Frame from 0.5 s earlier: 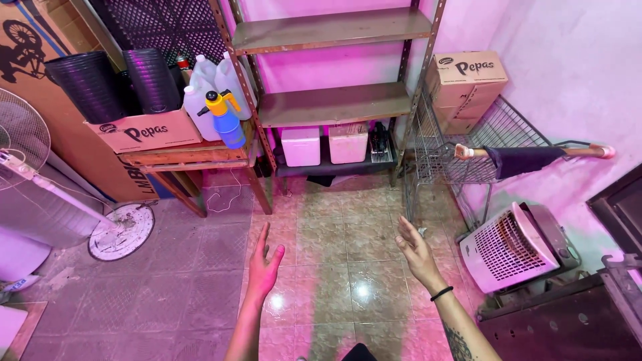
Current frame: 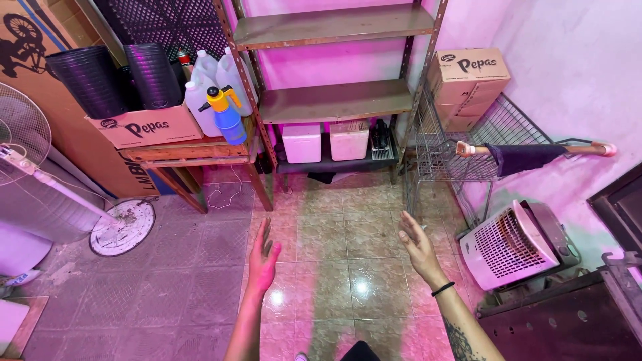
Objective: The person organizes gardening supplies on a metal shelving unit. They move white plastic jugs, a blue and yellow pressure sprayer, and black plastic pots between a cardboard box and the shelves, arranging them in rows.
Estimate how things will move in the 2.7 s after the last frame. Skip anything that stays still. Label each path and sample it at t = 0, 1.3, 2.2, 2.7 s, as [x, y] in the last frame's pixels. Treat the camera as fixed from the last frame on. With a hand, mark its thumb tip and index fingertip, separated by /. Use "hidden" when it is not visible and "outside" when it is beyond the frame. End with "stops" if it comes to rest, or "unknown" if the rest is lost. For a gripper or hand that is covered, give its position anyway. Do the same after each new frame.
left hand: [279, 241]/[264, 218] [295, 259]/[282, 233] [246, 206]/[234, 197] [216, 167]/[209, 160]
right hand: [400, 232]/[403, 210] [414, 246]/[418, 220] [325, 177]/[324, 165] [272, 148]/[276, 142]

